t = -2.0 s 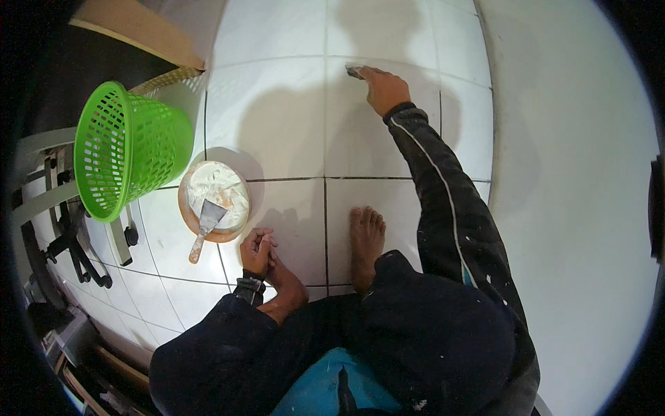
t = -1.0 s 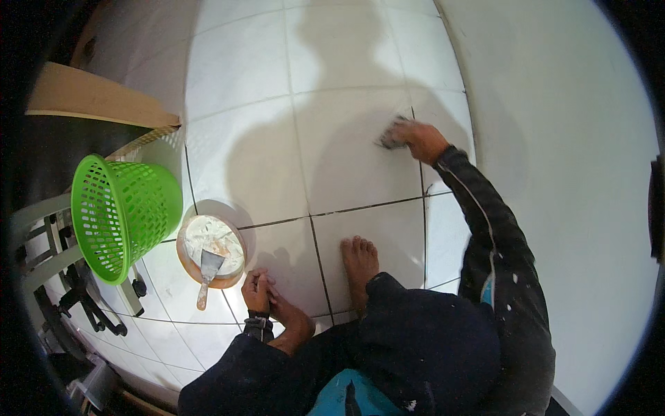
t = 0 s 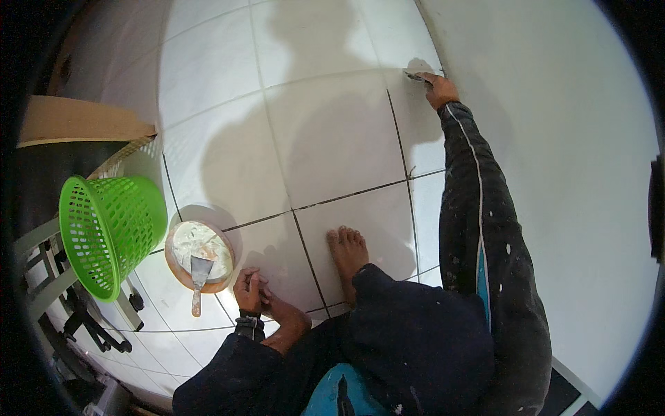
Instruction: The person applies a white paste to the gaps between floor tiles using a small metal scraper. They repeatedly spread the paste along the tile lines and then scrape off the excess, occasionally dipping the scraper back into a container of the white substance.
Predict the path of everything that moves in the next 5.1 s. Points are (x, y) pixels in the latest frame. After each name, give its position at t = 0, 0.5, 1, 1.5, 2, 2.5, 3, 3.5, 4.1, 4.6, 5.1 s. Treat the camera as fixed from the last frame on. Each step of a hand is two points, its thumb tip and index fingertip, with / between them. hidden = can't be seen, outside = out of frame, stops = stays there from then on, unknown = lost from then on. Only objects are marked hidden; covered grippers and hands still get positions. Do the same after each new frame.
flat rectangular scraper: (417, 76) (413, 127) (398, 89) (372, 127) (353, 130) (235, 191) (239, 240) (261, 206) (266, 215) (382, 82) (384, 111)
putty knife with wooden handle: (198, 282) (198, 282) (198, 282) (198, 282) (199, 284) (223, 271) (217, 269) (205, 248) (234, 241) (191, 284) (192, 276)
left hand: (255, 274)/(258, 270) (251, 275)/(255, 271) (249, 277)/(254, 274) (188, 328)/(183, 322) (203, 294)/(206, 295) (224, 284)/(240, 280) (221, 277)/(241, 271) (213, 274)/(211, 252) (233, 269)/(227, 243) (184, 294)/(191, 292) (182, 295)/(184, 291)
right hand: (428, 86)/(418, 75) (419, 133)/(414, 117) (398, 101)/(402, 84) (378, 141)/(372, 116) (367, 132)/(358, 116) (254, 201)/(243, 175) (277, 227)/(245, 239) (279, 208)/(267, 185) (287, 216)/(273, 194) (392, 88)/(384, 76) (409, 118)/(387, 110)

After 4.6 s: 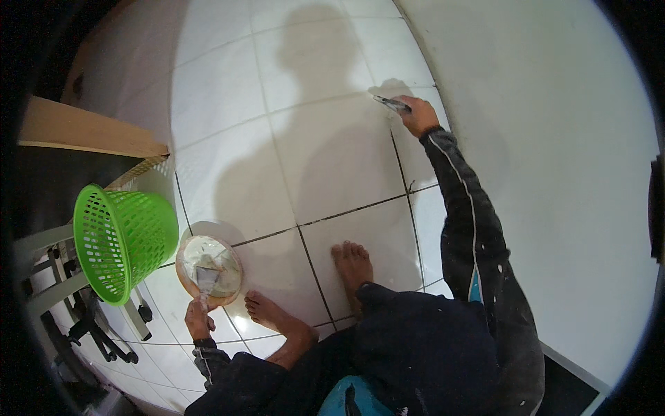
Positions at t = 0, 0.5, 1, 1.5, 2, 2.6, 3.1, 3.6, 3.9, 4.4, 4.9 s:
flat rectangular scraper: (392, 104) (395, 131) (420, 138) (382, 155) (399, 127) (411, 124) (421, 129) (397, 128) (415, 186) (411, 165) (435, 156)
left hand: (197, 299)/(204, 298) (195, 300)/(197, 298) (188, 298)/(191, 292) (205, 320)/(211, 312) (210, 311)/(217, 302) (214, 307)/(218, 299) (218, 323)/(222, 317) (208, 315)/(207, 311) (202, 308)/(200, 305) (205, 301)/(202, 299) (207, 300)/(210, 303)
right hand: (401, 109)/(393, 97) (418, 138)/(398, 130) (425, 148)/(422, 134) (397, 171)/(387, 152) (418, 130)/(397, 121) (428, 129)/(410, 123) (441, 136)/(415, 136) (418, 132)/(399, 124) (431, 189)/(415, 183) (427, 170)/(412, 167) (448, 159)/(435, 163)

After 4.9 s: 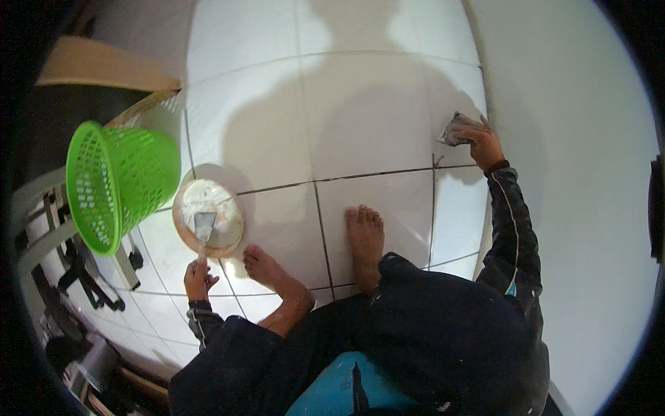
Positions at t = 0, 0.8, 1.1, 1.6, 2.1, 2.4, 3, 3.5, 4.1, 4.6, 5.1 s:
flat rectangular scraper: (456, 130) (439, 158) (436, 160) (429, 136) (437, 161) (275, 136) (214, 175) (224, 184) (217, 229) (295, 176) (372, 166)
putty knife with wooden handle: (204, 234) (204, 234) (204, 234) (206, 239) (196, 254) (192, 233) (195, 227) (186, 252) (196, 257) (198, 251) (197, 239)
left hand: (200, 258)/(202, 261) (211, 261)/(207, 256) (207, 262)/(206, 255) (202, 260)/(209, 263) (208, 261)/(218, 263) (204, 233)/(212, 238) (208, 227)/(217, 229) (211, 255)/(207, 248) (214, 264)/(199, 251) (179, 269)/(187, 266) (193, 259)/(197, 255)
right hand: (469, 137)/(455, 137) (458, 163)/(444, 153) (453, 171)/(435, 167) (455, 147)/(438, 137) (443, 170)/(435, 157) (289, 136)/(280, 123) (222, 172)/(217, 164) (231, 177)/(224, 169) (227, 218)/(215, 207) (309, 176)/(295, 161) (383, 174)/(376, 154)

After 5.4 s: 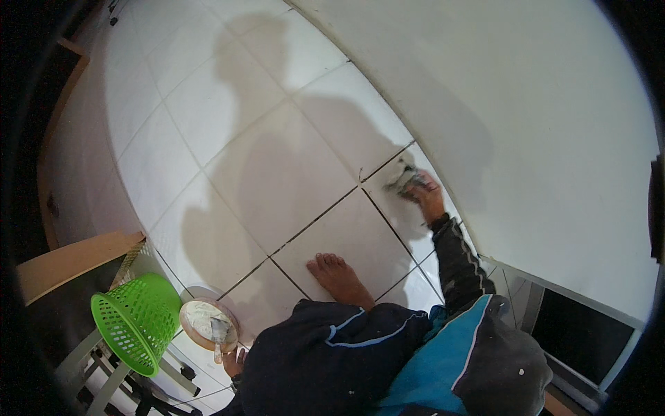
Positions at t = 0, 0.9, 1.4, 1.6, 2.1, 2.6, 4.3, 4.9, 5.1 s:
flat rectangular scraper: (403, 178) (404, 152) (397, 138) (410, 142) (360, 166) (368, 204) (417, 257) (367, 295) (361, 294)
left hand: (241, 351)/(232, 344) (252, 361)/(244, 354) (256, 365)/(258, 360) (260, 364)/(260, 359) (272, 349)/(271, 343) (299, 356)/(303, 348) (288, 347)/(290, 342) (288, 348)/(291, 343) (292, 352)/(295, 346)
right hand: (409, 186)/(407, 171) (423, 161)/(404, 152) (416, 148)/(402, 133) (420, 155)/(415, 138) (371, 181)/(366, 165) (391, 216)/(368, 206) (424, 272)/(418, 256) (362, 309)/(361, 291) (368, 311)/(362, 293)

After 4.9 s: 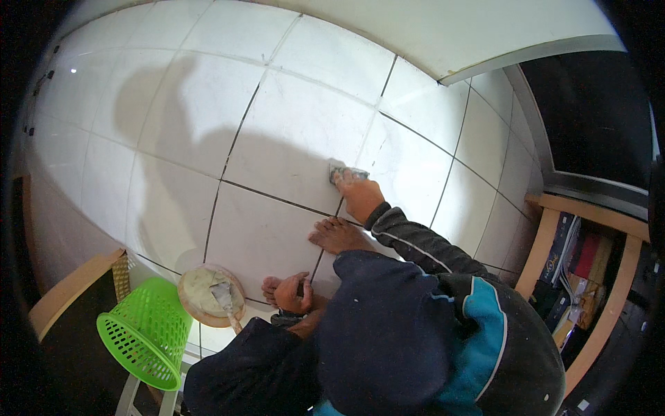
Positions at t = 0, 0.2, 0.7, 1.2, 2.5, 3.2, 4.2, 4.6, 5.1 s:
flat rectangular scraper: (346, 175) (337, 173) (326, 225) (338, 166) (398, 72) (375, 120) (276, 76) (364, 97) (392, 68)
left hand: (304, 282)/(303, 275) (306, 282)/(306, 274) (302, 289)/(303, 279) (300, 288)/(299, 278) (296, 295)/(291, 288) (298, 297)/(292, 290) (307, 302)/(306, 293) (303, 299)/(302, 291) (302, 295)/(298, 286)
right hand: (351, 193)/(338, 173) (356, 188)/(338, 172) (331, 239)/(320, 224) (358, 173)/(342, 167) (413, 78)/(400, 73) (396, 122)/(378, 118) (298, 70)/(275, 80) (383, 95)/(362, 104) (405, 76)/(391, 66)

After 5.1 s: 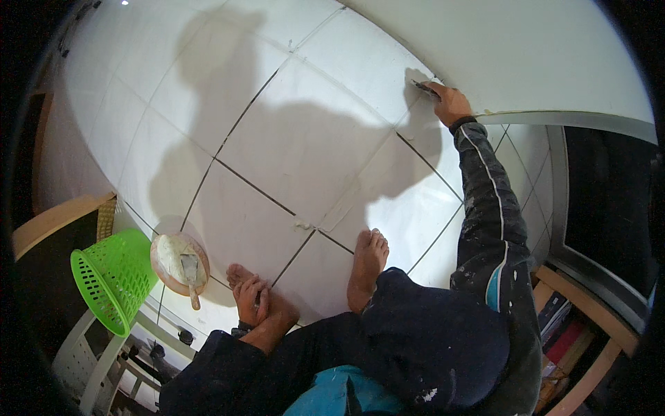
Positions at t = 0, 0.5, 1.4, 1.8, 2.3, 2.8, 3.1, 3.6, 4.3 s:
flat rectangular scraper: (425, 88) (345, 176) (410, 142) (400, 137) (438, 176) (430, 161) (400, 172) (447, 184) (429, 192)
left hand: (265, 292)/(264, 283) (263, 293)/(263, 284) (267, 280)/(267, 271) (266, 281)/(265, 271) (262, 282)/(260, 274) (171, 229)/(172, 220) (99, 143)/(108, 116) (203, 227)/(213, 211) (199, 206)/(208, 191)
right hand: (437, 100)/(424, 86) (358, 198)/(349, 172) (404, 158)/(405, 137) (424, 155)/(402, 142) (451, 189)/(432, 181) (418, 175)/(427, 157) (405, 194)/(401, 179) (451, 198)/(441, 186) (432, 209)/(427, 198)

